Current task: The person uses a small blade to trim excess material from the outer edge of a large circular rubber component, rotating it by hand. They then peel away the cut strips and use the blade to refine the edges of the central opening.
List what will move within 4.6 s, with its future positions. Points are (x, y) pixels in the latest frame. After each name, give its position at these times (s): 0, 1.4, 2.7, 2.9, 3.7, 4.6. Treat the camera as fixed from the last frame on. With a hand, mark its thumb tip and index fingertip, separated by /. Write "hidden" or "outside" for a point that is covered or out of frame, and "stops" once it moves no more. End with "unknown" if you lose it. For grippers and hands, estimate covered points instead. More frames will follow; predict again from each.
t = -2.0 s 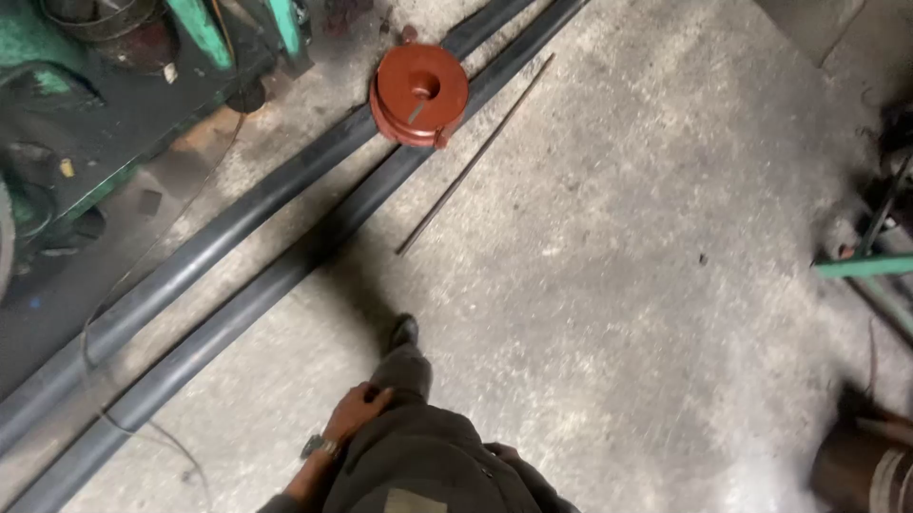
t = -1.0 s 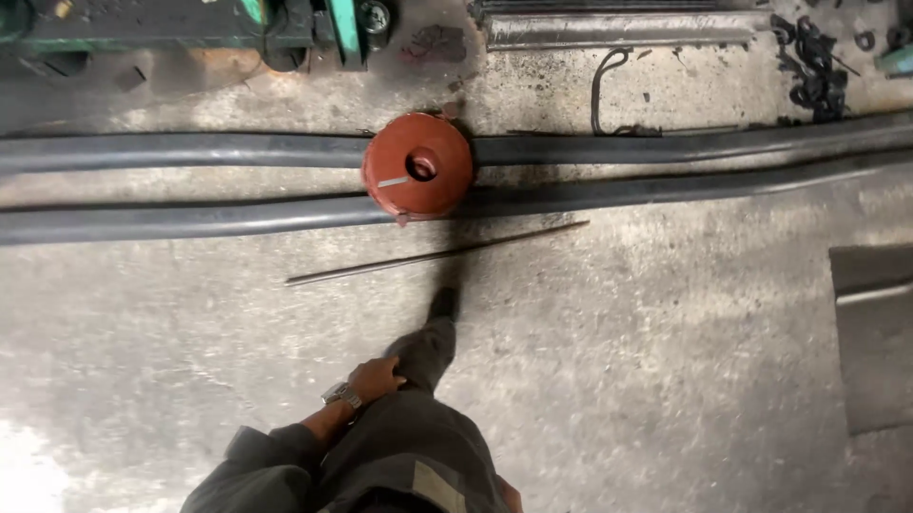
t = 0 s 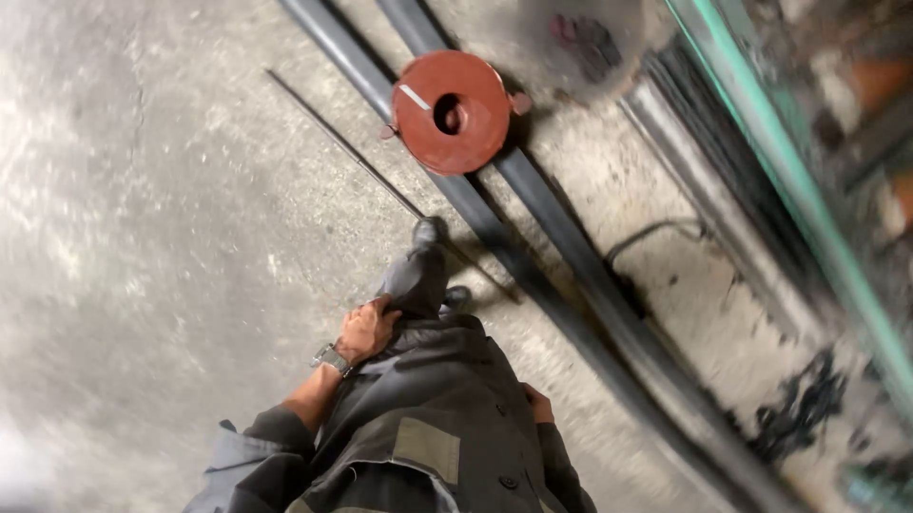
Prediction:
small steel blade: (414, 97) (414, 97) (379, 123) (397, 127) (396, 113) (407, 127)
left hand: (398, 314)/(390, 301) (446, 220)/(441, 223) (404, 176)/(403, 175) (414, 170)/(413, 170) (440, 161)/(437, 157) (438, 157)/(433, 155)
right hand: (502, 376)/(500, 359) (462, 129)/(460, 118) (425, 139)/(430, 144) (444, 147)/(446, 150) (443, 140)/(442, 142) (450, 150)/(450, 151)

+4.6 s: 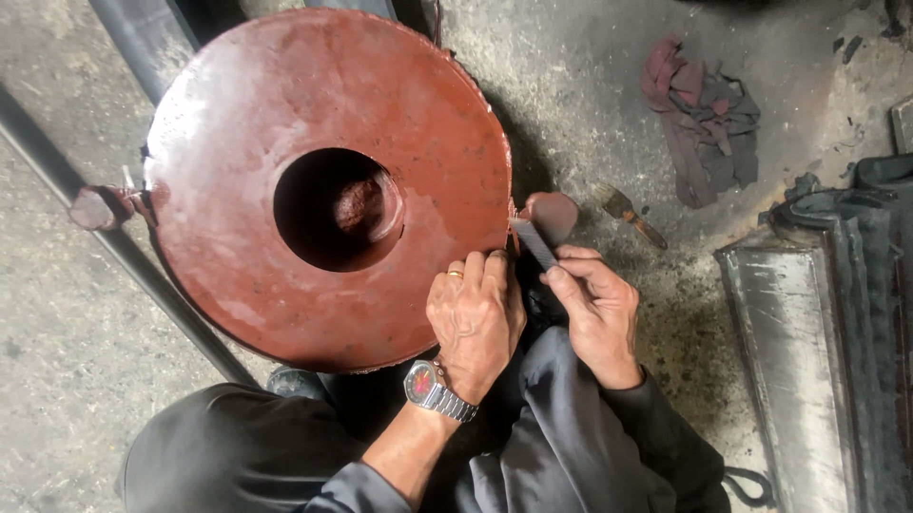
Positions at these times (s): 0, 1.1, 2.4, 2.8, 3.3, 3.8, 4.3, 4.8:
small steel blade: (536, 245) (706, 37) (644, 6) (633, 10) (613, 18) (583, 79) (564, 97) (559, 124)
thin red rubber strip: hidden outside outside outside outside outside (614, 3) (601, 33)
left hand: (510, 276)/(503, 259) (673, 102)/(619, 83) outside outside outside outside outside outside/(570, 8)
right hand: (555, 273)/(553, 266) (713, 86)/(700, 74) (652, 19)/(638, 19) (619, 14)/(606, 7) (630, 25)/(627, 18) (652, 70)/(651, 62) (651, 90)/(650, 81) (630, 127)/(633, 118)

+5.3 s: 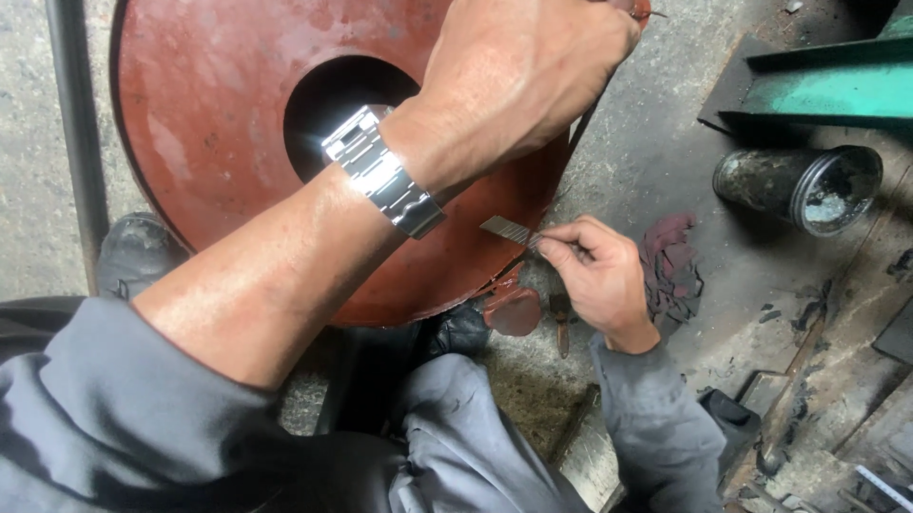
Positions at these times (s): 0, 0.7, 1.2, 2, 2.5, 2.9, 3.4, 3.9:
small steel blade: (512, 232) (505, 254) hidden hidden (608, 255) (597, 251) (717, 106) outside
thin red rubber strip: (588, 117) (645, 97) (718, 71) (636, 329) (645, 306) stops
left hand: (587, 47)/(586, 48) (583, 44)/(583, 47) (744, 211)/(755, 202) (588, 351)/(604, 309) (582, 364)/(574, 311) (603, 320)/(553, 279) (582, 295)/(551, 264) (189, 84)/(167, 81)
right hand: (543, 243)/(545, 236) (534, 263)/(530, 256) (622, 276)/(613, 270) (638, 307)/(630, 308) (640, 266)/(640, 257) (631, 255)/(633, 244) (722, 147)/(723, 139) outside

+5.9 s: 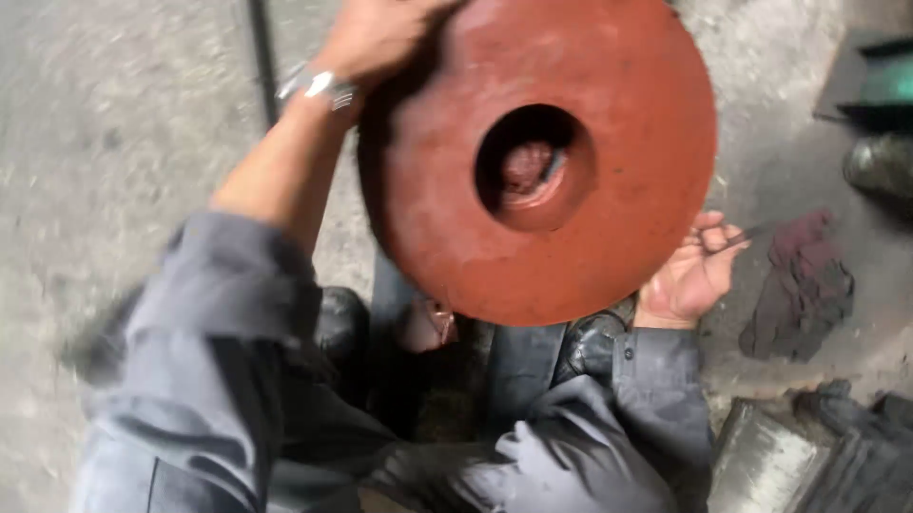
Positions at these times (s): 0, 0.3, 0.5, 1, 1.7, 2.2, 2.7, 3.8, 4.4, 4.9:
large red rubber wheel: (536, 154) (587, 91) (570, 109) (510, 180) (473, 119) (500, 91) (497, 85) (520, 63) (516, 60) (507, 53)
small steel blade: (747, 237) (751, 227) (754, 220) (758, 235) (730, 187) (495, 183) (528, 236) (468, 199) (472, 196) (450, 177)
right hand: (746, 238)/(729, 230) (756, 231)/(737, 231) (747, 242)/(731, 241) (748, 262)/(729, 257) (719, 221)/(714, 224) (512, 217)/(520, 202) (533, 279)/(549, 248) (476, 230)/(479, 206) (479, 234)/(480, 207) (464, 210)/(462, 180)

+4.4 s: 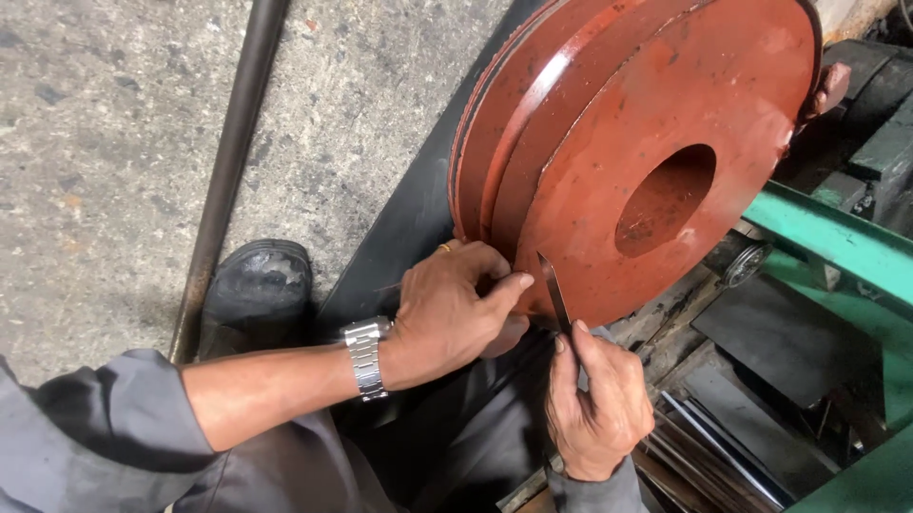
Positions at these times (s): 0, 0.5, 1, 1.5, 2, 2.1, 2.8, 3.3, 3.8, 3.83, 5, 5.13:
large red rubber wheel: (636, 160) (629, 150) (611, 152) (618, 145) (624, 146) (618, 143) (624, 115) (620, 107) (613, 107) stops
small steel blade: (555, 294) (546, 283) (513, 257) (506, 255) (512, 264) (510, 268) (526, 274) (529, 274) (530, 276) (530, 276) (526, 271) (531, 278)
left hand: (523, 278)/(496, 284) (510, 283)/(496, 275) (504, 285)/(491, 282) (504, 282)/(498, 284) (503, 282)/(497, 283) (502, 284)/(496, 285) (509, 328)/(507, 295) (510, 327)/(513, 293) (508, 323)/(514, 287) stops
right hand: (564, 336)/(581, 322) (564, 325)/(580, 307) (537, 297)/(544, 274) (526, 301)/(528, 272) (535, 304)/(534, 275) (539, 310)/(536, 279) (547, 321)/(553, 293) (542, 326)/(551, 298) (542, 322)/(553, 288) (542, 324)/(553, 289) (538, 318)/(544, 289) (540, 324)/(547, 299)

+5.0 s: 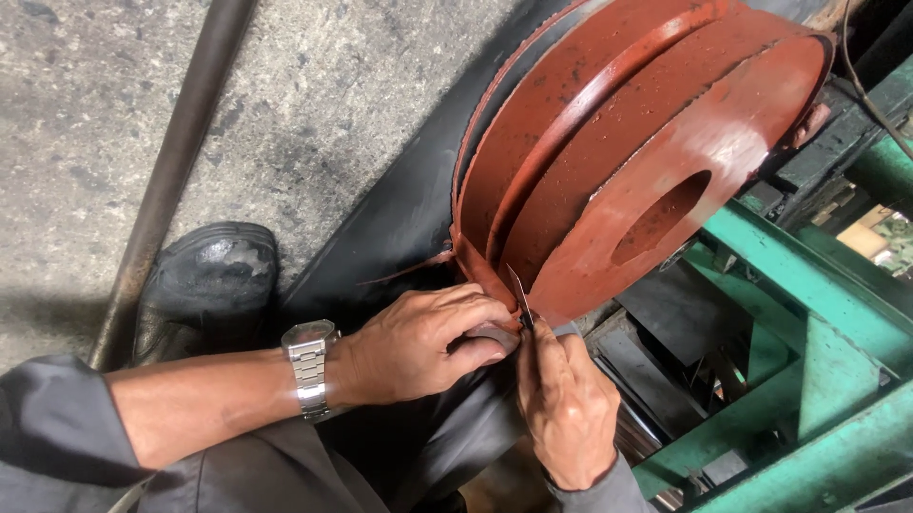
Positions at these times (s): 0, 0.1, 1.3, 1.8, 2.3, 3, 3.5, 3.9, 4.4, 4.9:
large red rubber wheel: (636, 157) (639, 156) (638, 150) (629, 152) (628, 146) (625, 145) (625, 144) (626, 144) (625, 139) (621, 134)
small steel blade: (521, 296) (525, 303) (526, 311) (530, 319) (527, 319) (521, 311) (521, 304) (512, 285) (523, 307) (518, 295)
left hand: (502, 352)/(510, 324) (501, 351)/(511, 325) (504, 350)/(502, 277) (502, 349)/(493, 289) (503, 341)/(501, 314) stops
right hand: (527, 344)/(538, 318) (529, 350)/(539, 328) (543, 373)/(549, 334) (557, 357)/(553, 328) (549, 374)/(544, 339) (528, 367)/(535, 335) (526, 355)/(532, 328) (520, 338)/(527, 309) (532, 351)/(538, 333) (524, 340)/(530, 320)

